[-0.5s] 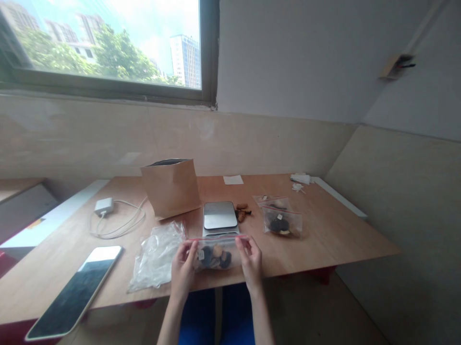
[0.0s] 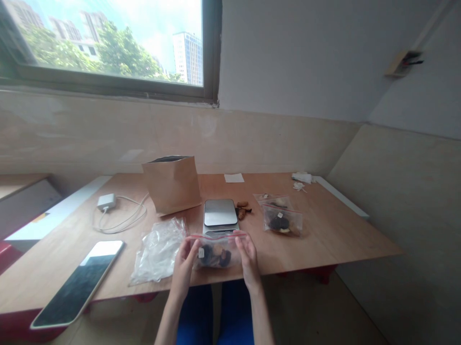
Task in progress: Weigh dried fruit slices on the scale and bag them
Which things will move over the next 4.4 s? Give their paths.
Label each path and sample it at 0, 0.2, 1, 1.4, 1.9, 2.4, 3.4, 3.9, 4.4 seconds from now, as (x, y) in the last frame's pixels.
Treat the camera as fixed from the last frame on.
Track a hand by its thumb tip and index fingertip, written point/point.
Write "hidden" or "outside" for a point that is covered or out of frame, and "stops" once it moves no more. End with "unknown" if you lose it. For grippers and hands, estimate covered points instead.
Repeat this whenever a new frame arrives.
left hand: (200, 241)/(202, 241) (202, 244)/(203, 239) (199, 243)/(201, 241) (202, 242)/(204, 241) (205, 244)/(206, 243) (207, 245)/(207, 243) (212, 243)/(213, 240) (212, 244)/(214, 243) (217, 245)/(218, 244)
right hand: (237, 238)/(234, 234) (235, 238)/(230, 238) (232, 240)/(230, 239) (231, 240)/(228, 237) (226, 242)/(226, 242) (228, 241)/(227, 243) (225, 241)/(225, 245) (225, 242)/(221, 240) (221, 242)/(220, 244)

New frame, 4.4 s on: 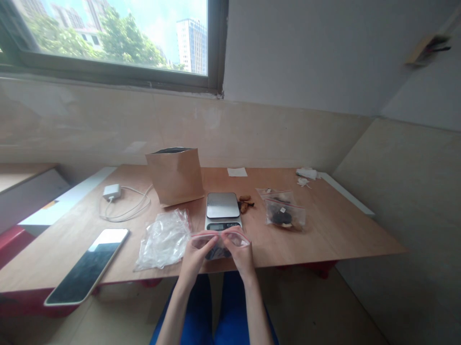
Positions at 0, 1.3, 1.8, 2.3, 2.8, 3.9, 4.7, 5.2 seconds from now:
left hand: (219, 237)/(220, 235) (211, 235)/(214, 236) (213, 235)/(216, 235) (214, 239)/(215, 238) (210, 235)/(211, 236) (216, 233)/(220, 231) (216, 235)/(217, 232) (204, 229)/(209, 235)

